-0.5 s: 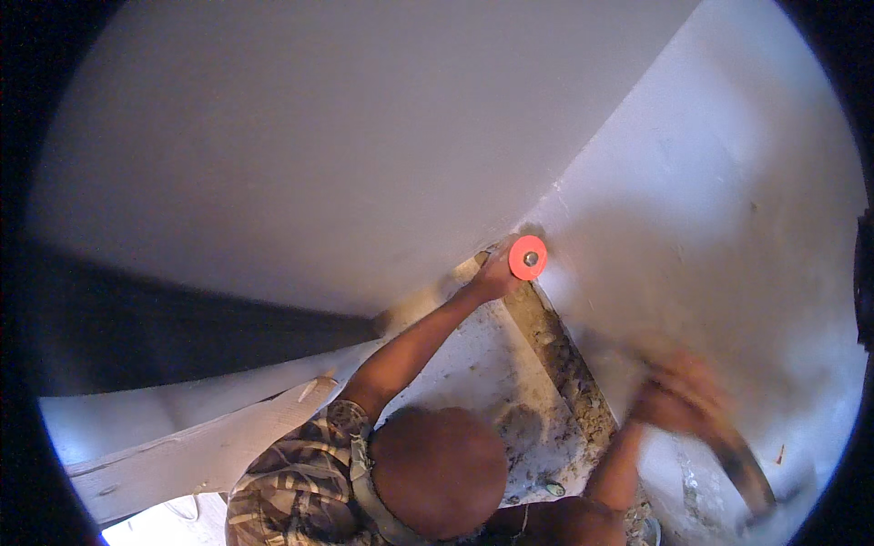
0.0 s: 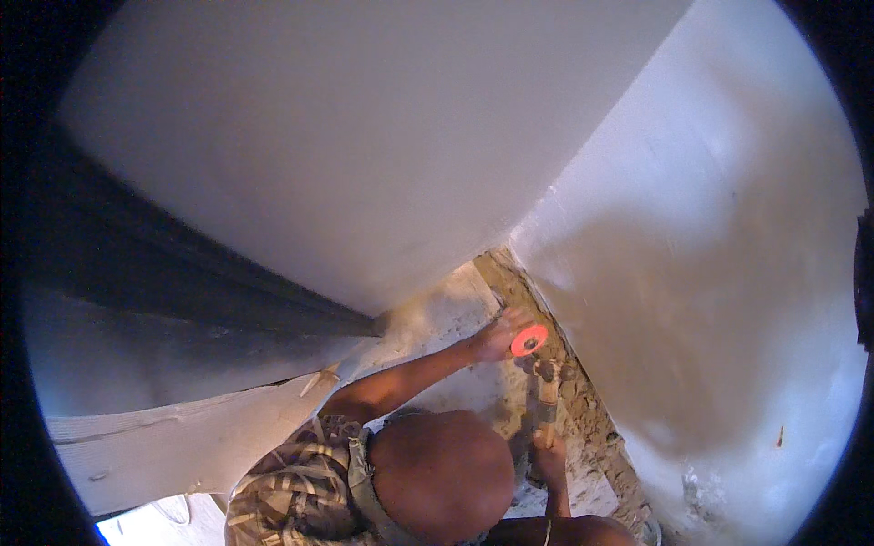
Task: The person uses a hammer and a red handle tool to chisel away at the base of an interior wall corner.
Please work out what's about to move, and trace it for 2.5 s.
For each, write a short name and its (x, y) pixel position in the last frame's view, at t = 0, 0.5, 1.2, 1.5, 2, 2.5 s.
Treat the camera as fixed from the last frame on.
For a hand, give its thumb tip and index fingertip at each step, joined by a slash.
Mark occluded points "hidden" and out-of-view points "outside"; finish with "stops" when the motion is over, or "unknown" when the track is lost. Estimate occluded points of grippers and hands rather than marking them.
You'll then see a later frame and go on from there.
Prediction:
chisel with red hand guard: (529, 341) (539, 260) (530, 247) (533, 251) (527, 249) (525, 247)
wooden-handled hammer: (546, 396) (743, 448) (712, 382) (726, 462) (796, 448) (561, 346)
left hand: (527, 342)/(532, 321) (540, 269)/(546, 249) (532, 257)/(532, 240) stops
right hand: (538, 428)/(536, 435) (706, 473)/(695, 427) (672, 423)/(650, 385) (669, 428)/(657, 391) (747, 455)/(750, 414) (549, 376)/(543, 385)

